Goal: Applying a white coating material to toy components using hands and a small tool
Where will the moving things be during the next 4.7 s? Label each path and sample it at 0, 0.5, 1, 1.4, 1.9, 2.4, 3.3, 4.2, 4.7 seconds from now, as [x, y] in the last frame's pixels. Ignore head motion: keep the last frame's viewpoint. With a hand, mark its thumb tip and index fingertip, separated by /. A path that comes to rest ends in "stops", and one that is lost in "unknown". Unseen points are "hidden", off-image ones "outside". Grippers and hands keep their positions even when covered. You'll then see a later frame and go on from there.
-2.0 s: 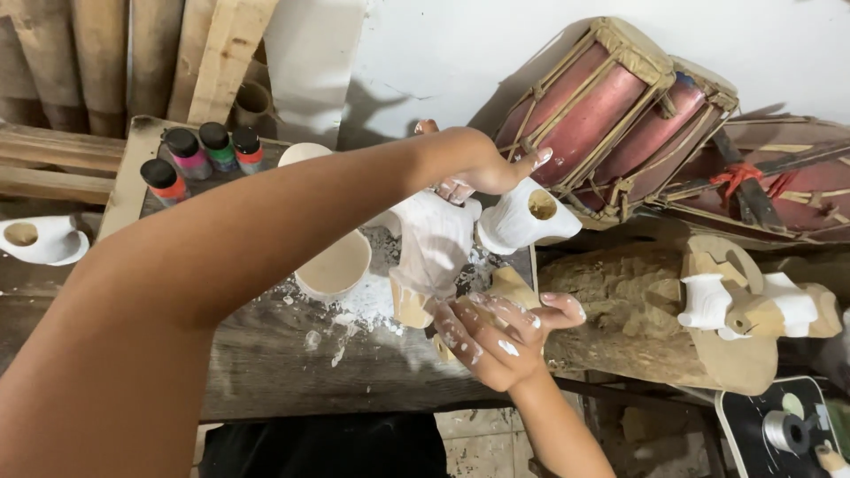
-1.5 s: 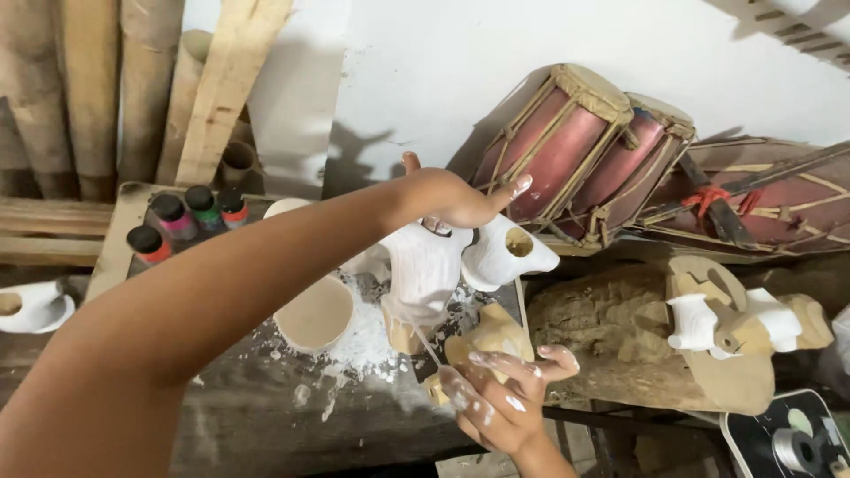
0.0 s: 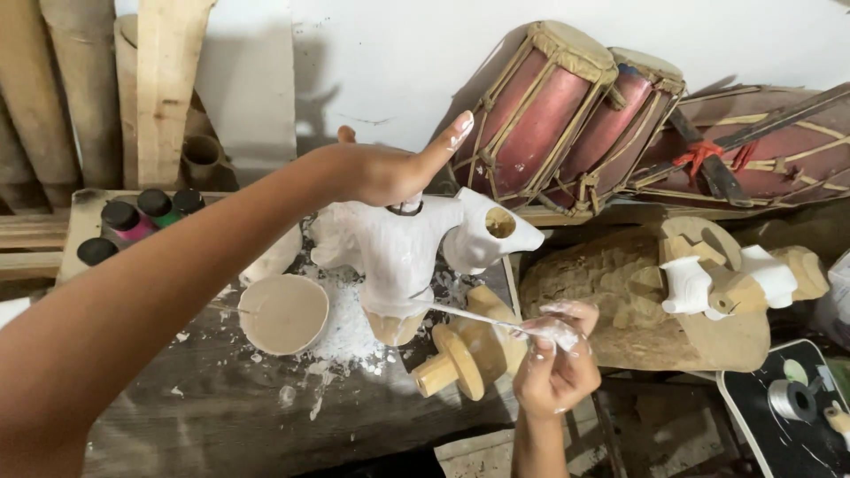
white-coated wooden puppet torso: [397, 258] [389, 254] [387, 253] [395, 255] [389, 265] [394, 257] [387, 256] stops
thin white-coated brush: [489, 321] [474, 327] [496, 325] [499, 309] [481, 324] [486, 313] [490, 298] [504, 269] [488, 280]
left hand: [467, 126]/[446, 147] [457, 104]/[434, 152] [439, 104]/[435, 115] [423, 122]/[430, 126] [427, 133]/[431, 126] [417, 137]/[420, 152] [392, 114]/[398, 171] [375, 113]/[383, 109] [372, 118]/[377, 108]
right hand: [544, 336]/[532, 329] [529, 351]/[513, 338] [559, 348]/[554, 335] [561, 329]/[550, 322] [539, 339]/[530, 329] [549, 334]/[540, 325] [560, 325]/[558, 315] [564, 310]/[559, 299] [549, 315]/[544, 305]

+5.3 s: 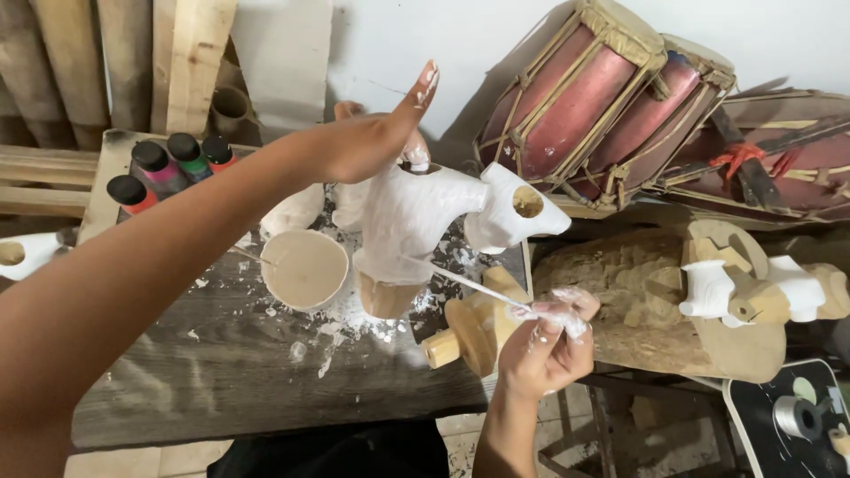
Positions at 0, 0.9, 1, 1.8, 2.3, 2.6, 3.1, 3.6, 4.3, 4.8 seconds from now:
white-coated wooden puppet torso: [404, 226] [415, 255] [416, 257] [423, 262] [436, 249] [434, 232] [427, 210] [426, 207] [432, 190] [432, 190]
thin white-coated brush: [483, 289] [490, 279] [494, 280] [549, 298] [577, 317] [580, 314] [563, 309] [533, 306] [380, 266] [329, 255]
left hand: [429, 81]/[437, 107] [459, 222]/[391, 244] [458, 224]/[393, 247] [473, 233]/[404, 257] [482, 206]/[399, 240] [490, 182]/[400, 224] [485, 171]/[400, 214] [494, 135]/[418, 212] [328, 245]/[312, 259] [267, 252]/[287, 249]
right hand: [552, 319]/[542, 310] [539, 315]/[526, 313] [545, 313]/[532, 311] [601, 344]/[593, 337] [631, 369]/[614, 371] [634, 368]/[624, 368] [618, 362]/[612, 355] [590, 346]/[585, 339] [398, 278]/[387, 260] [333, 263]/[327, 256]

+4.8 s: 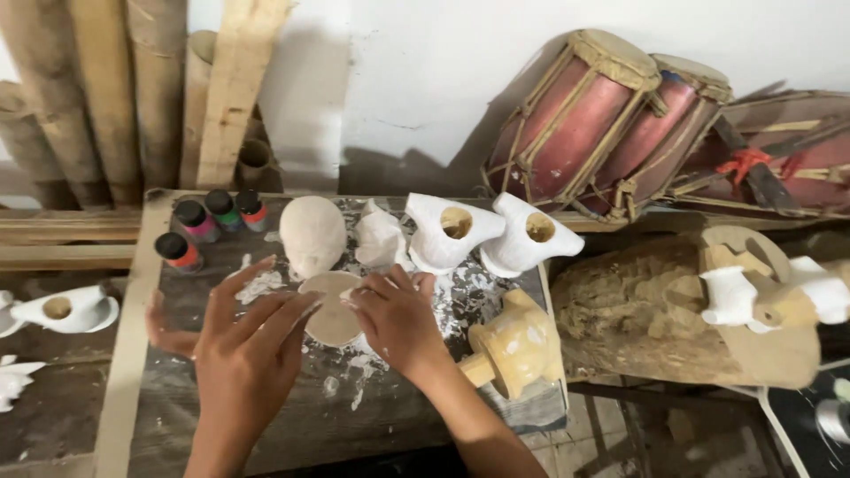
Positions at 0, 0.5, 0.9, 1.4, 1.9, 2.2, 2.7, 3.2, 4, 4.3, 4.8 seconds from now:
thin white-coated brush: [356, 297] [395, 281] [427, 276] [490, 247] [494, 210] [499, 220] [493, 211] [482, 198] [478, 192] [482, 224] [477, 228]
left hand: [303, 304]/[321, 300] [337, 303]/[332, 316] [322, 284]/[331, 288] [317, 297]/[319, 288] [324, 306]/[332, 299] [356, 313]/[354, 306] [363, 320]/[361, 305] [358, 321]/[358, 306] stops
right hand: [360, 305]/[353, 298] [438, 292]/[427, 280] [486, 274]/[476, 277] [534, 245]/[523, 249] [552, 215]/[541, 226] [548, 218]/[537, 220] [541, 212]/[532, 218] [532, 199]/[525, 210] [528, 198]/[520, 204] [529, 230]/[522, 240] [513, 238]/[512, 243]

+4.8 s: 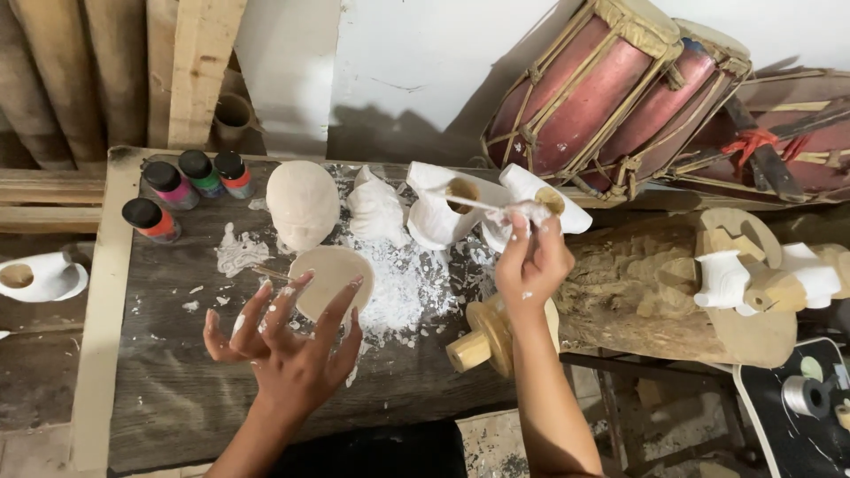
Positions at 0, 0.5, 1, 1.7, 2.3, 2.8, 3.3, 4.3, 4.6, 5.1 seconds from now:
thin white-coated brush: [481, 206] [470, 217] [466, 213] [487, 206] [500, 232] [507, 245] [502, 248] [511, 247] [526, 239] [512, 248]
right hand: [520, 219]/[517, 223] [504, 231]/[498, 231] [492, 224]/[481, 226] [520, 225]/[516, 228] [540, 257]/[533, 252] [544, 264]/[540, 257] [542, 260]/[534, 256] [553, 254]/[543, 253] [572, 250]/[562, 247] [558, 254]/[551, 265]

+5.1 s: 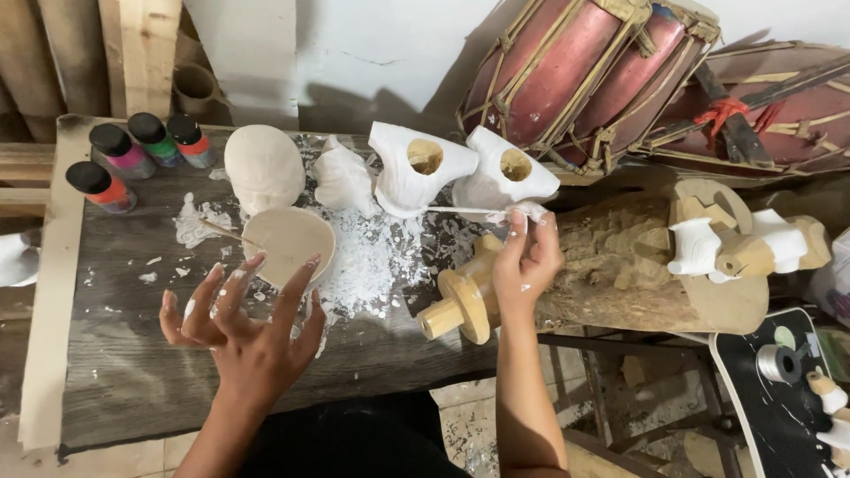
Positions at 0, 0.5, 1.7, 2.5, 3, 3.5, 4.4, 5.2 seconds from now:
thin white-coated brush: [478, 211] [486, 206] [498, 198] [517, 190] [531, 193] [521, 197] [466, 212] [333, 249]
left hand: [308, 287]/[310, 268] [305, 286]/[308, 267] [307, 282]/[311, 265] [314, 281]/[317, 263] [315, 281]/[320, 264] [318, 281]/[321, 264] [313, 284]/[317, 263] [283, 277]/[283, 256]
right hand: [523, 216]/[517, 227] [527, 211]/[518, 211] [542, 201]/[532, 206] [569, 198]/[558, 208] [575, 204]/[564, 219] [563, 221]/[553, 228] [505, 230]/[500, 233] [330, 258]/[327, 249]

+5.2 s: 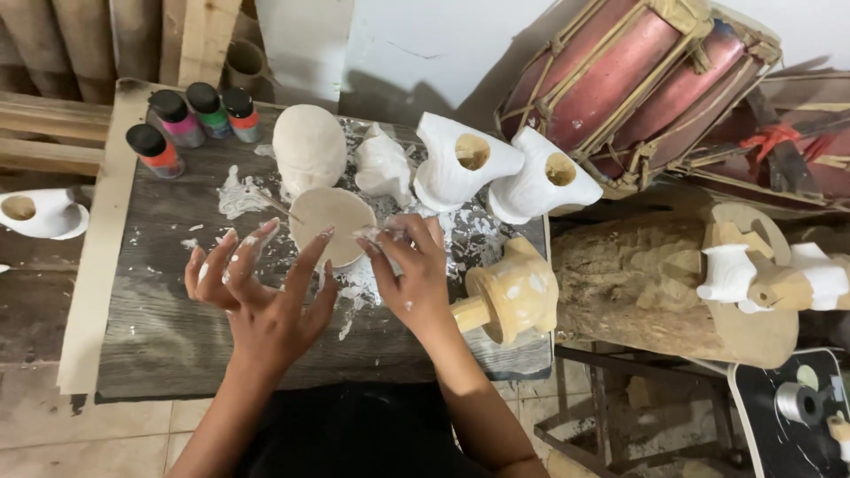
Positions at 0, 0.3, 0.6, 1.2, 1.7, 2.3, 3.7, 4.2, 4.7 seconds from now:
thin white-coated brush: [372, 234] [385, 234] [407, 248] [521, 224] [497, 216] [481, 220] [504, 210] [471, 213] [502, 229]
left hand: [324, 255]/[326, 235] [319, 254]/[319, 231] [314, 252]/[318, 230] [319, 254]/[323, 233] [316, 253]/[318, 233] [319, 254]/[322, 235] [332, 259]/[338, 240] [332, 262]/[338, 243] [335, 264]/[344, 248]
right hand: [368, 242]/[366, 233] [397, 246]/[389, 235] [452, 260]/[444, 251] [580, 247]/[570, 245] [533, 235]/[526, 234] [513, 242]/[502, 241] [543, 233]/[540, 260] [502, 236]/[489, 243] [533, 254]/[520, 253]

